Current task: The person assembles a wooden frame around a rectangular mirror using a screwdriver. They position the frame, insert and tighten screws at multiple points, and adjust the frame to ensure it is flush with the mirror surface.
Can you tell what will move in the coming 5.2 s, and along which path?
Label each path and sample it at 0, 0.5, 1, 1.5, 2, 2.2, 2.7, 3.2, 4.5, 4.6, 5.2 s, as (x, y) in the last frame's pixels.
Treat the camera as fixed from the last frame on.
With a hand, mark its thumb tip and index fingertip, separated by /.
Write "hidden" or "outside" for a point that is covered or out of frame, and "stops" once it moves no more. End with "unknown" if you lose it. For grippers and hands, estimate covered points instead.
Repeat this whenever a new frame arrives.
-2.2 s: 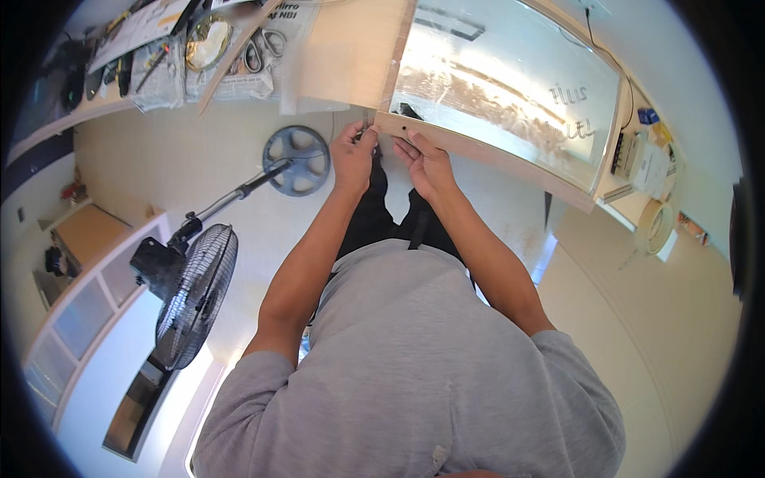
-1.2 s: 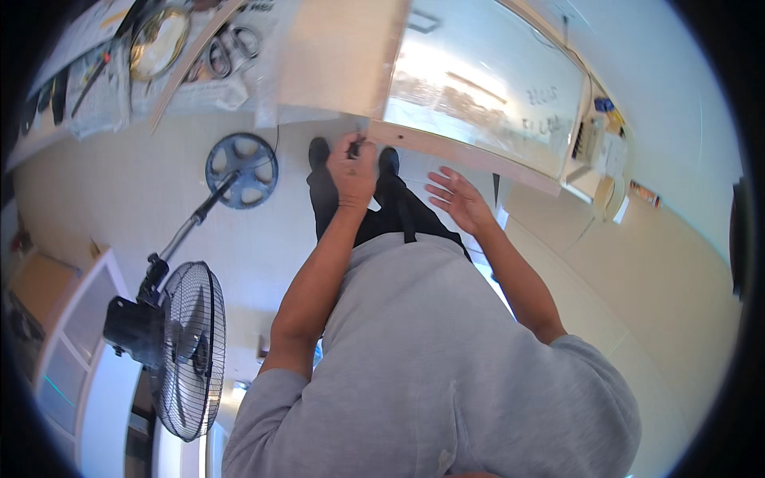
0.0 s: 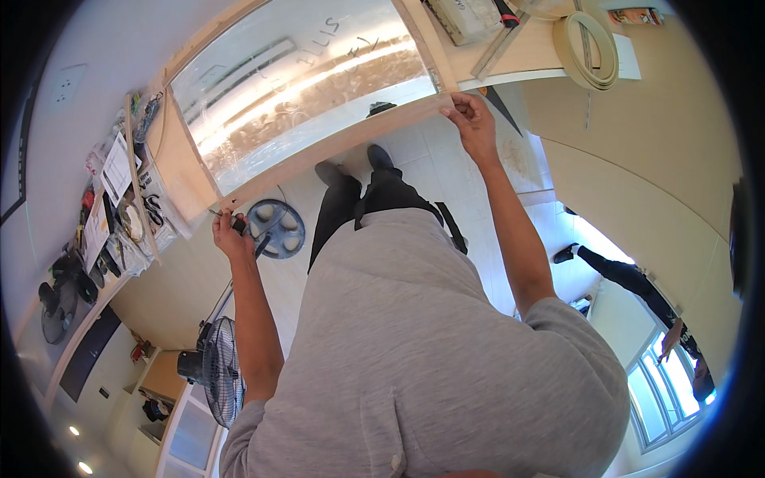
stubby black screwdriver: (238, 223) (238, 225) (230, 228) (223, 228) (224, 225) (224, 225) (237, 223) (257, 207) (249, 214) (253, 215) hidden
wooden mirror frame strip: (332, 146) (331, 147) (337, 148) (324, 139) (318, 139) (322, 138) (330, 145) (325, 140) (361, 131) (358, 130) (376, 130)
left hand: (225, 211)/(224, 210) (225, 212)/(223, 211) (219, 214)/(216, 212) (215, 212)/(214, 209) (216, 212)/(215, 209) (214, 211)/(214, 208) (225, 209)/(218, 203) (241, 204)/(234, 194) (250, 215)/(239, 200) (253, 216)/(243, 201) (199, 181)/(191, 174)
right hand: (444, 111)/(450, 98) (447, 108)/(449, 100) (440, 109)/(441, 104) (436, 105)/(438, 103) (437, 104)/(438, 103) (437, 104)/(439, 103) (446, 105)/(444, 98) (468, 90)/(466, 87) (515, 88)/(513, 83) (509, 90)/(508, 84) (486, 97)/(485, 91)

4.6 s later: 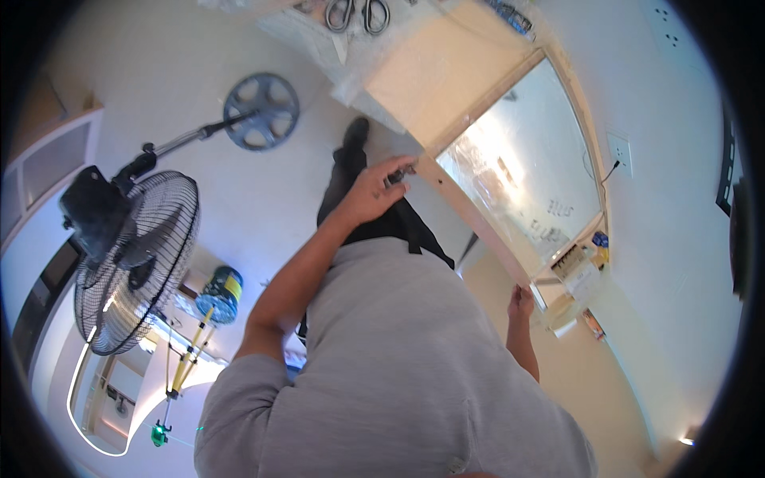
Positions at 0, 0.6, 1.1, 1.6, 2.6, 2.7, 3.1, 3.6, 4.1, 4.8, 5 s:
stubby black screwdriver: (396, 177) hidden hidden (448, 68) stops
wooden mirror frame strip: (480, 223) (452, 204) (454, 203) (455, 203) (471, 220) stops
left hand: (405, 187)/(410, 161) (420, 88)/(423, 70) (441, 58)/(444, 29) (439, 84)/(452, 52) (395, 139)/(394, 135) (395, 139)/(393, 133) (396, 139)/(394, 133) (402, 147)/(400, 140) (401, 147)/(401, 139) (399, 146)/(394, 134) (399, 152)/(394, 136)
right hand: (523, 286)/(525, 283) (513, 276)/(515, 273) stops

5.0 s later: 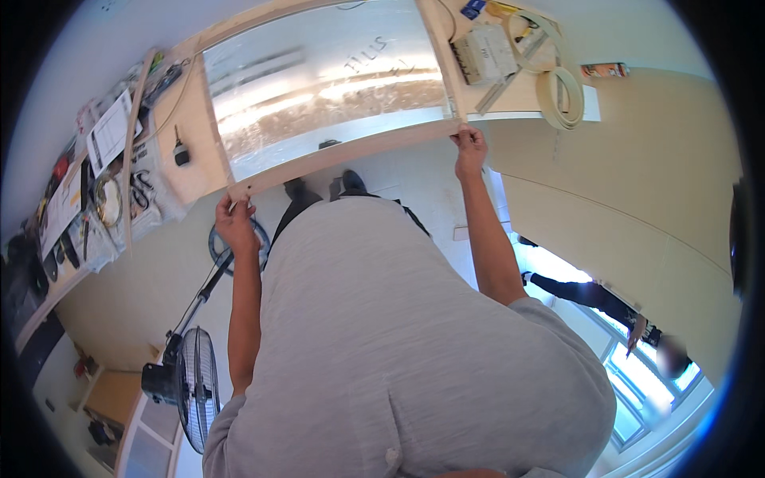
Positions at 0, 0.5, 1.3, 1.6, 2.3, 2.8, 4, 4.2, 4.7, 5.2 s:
wooden mirror frame strip: (343, 153) (347, 152) (277, 152) (277, 149) (322, 159) (341, 152) (323, 159) (353, 148) (309, 162) (357, 149)
left hand: (242, 197)/(233, 193) (230, 200)/(225, 194) (195, 206)/(196, 202) (196, 204)/(200, 201) (218, 203)/(214, 202) (232, 196)/(230, 196) (248, 206)/(250, 195) (252, 211)/(249, 193) (260, 215)/(251, 190) (186, 182)/(186, 177)
right hand: (463, 128)/(461, 128) (454, 127)/(453, 127) (433, 126)/(440, 125) (438, 125)/(440, 126) (442, 131)/(445, 129) (455, 130)/(455, 130) (476, 118)/(476, 121) (480, 116)/(477, 118) (485, 118)/(482, 119) (479, 117)/(475, 119)

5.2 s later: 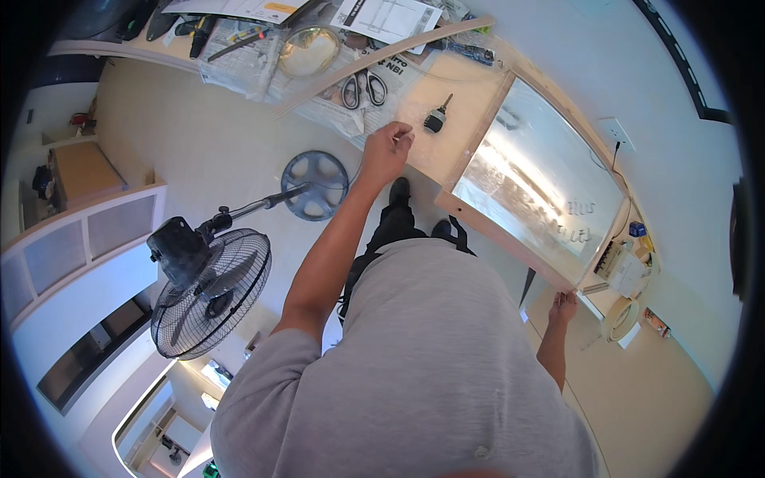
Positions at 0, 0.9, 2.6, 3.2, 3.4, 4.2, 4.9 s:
left hand: (409, 138)/(407, 131) (407, 55)/(401, 53) (365, 203)/(362, 203) (427, 191)/(424, 181) (429, 196)/(428, 189) (429, 205)/(433, 200) (413, 202)/(418, 198)
right hand: (575, 289)/(571, 288) (569, 289)/(568, 288) (616, 246)/(621, 242) (614, 307)/(607, 307) (568, 319)/(562, 316) (500, 308)/(496, 308) (518, 302)/(514, 299)

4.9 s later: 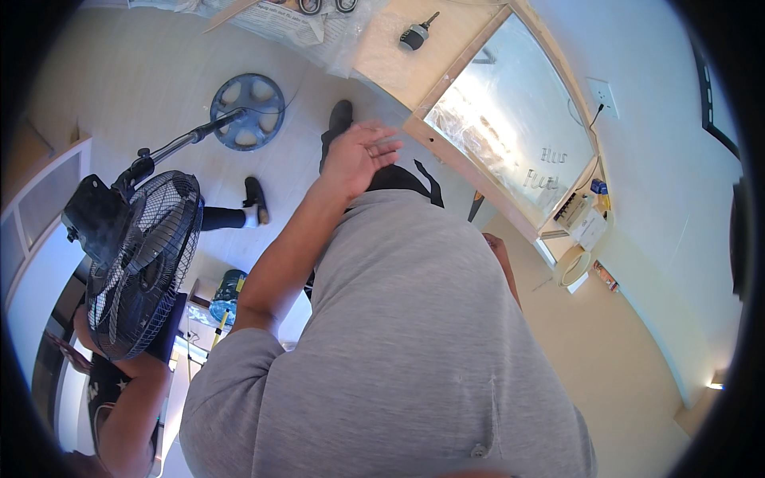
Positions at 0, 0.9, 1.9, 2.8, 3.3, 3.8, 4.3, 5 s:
stubby black screwdriver: (415, 36) (419, 32) (512, 238) (529, 231) stops
wooden mirror frame strip: (478, 179) (478, 179) (478, 179) (519, 219) (526, 227) stops
small dark screw: hidden hidden (519, 249) (523, 223) (523, 223) (533, 234) stops
left hand: (376, 128)/(380, 123) (421, 45)/(409, 29) (512, 245)/(511, 238) (524, 235)/(531, 228) (528, 237)/(532, 228) stops
right hand: (477, 241)/(473, 238) (466, 248)/(466, 246) (523, 254)/(525, 251) (522, 230)/(521, 223) (520, 232)/(521, 223) (515, 234)/(517, 227) (514, 228)/(523, 223) (514, 230)/(523, 224)

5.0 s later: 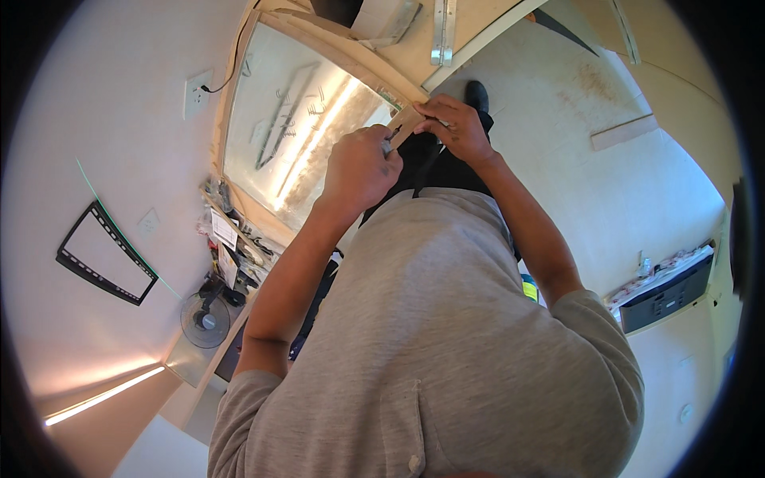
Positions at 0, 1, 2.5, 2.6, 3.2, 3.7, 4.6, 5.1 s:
stubby black screwdriver: (388, 142) (384, 131) (382, 134) (385, 130) (380, 131) (376, 136) (370, 146) (373, 129)
wooden mirror frame strip: (404, 127) (347, 201) (358, 194) (357, 195) (358, 190) (350, 208) (358, 192) (361, 186)
left hand: (391, 156)/(386, 138) (389, 141)/(384, 128) (385, 135)/(381, 136) (387, 139)/(383, 136) (386, 141)/(382, 136) (380, 153)/(380, 135) (386, 139)/(382, 136) (389, 137)/(381, 120)
right hand: (422, 127)/(417, 106) (413, 126)/(411, 105) (408, 124)/(410, 108) (409, 124)/(410, 108) (405, 122)/(410, 107) (406, 120)/(408, 110) (404, 116)/(407, 109) (400, 115)/(405, 108)

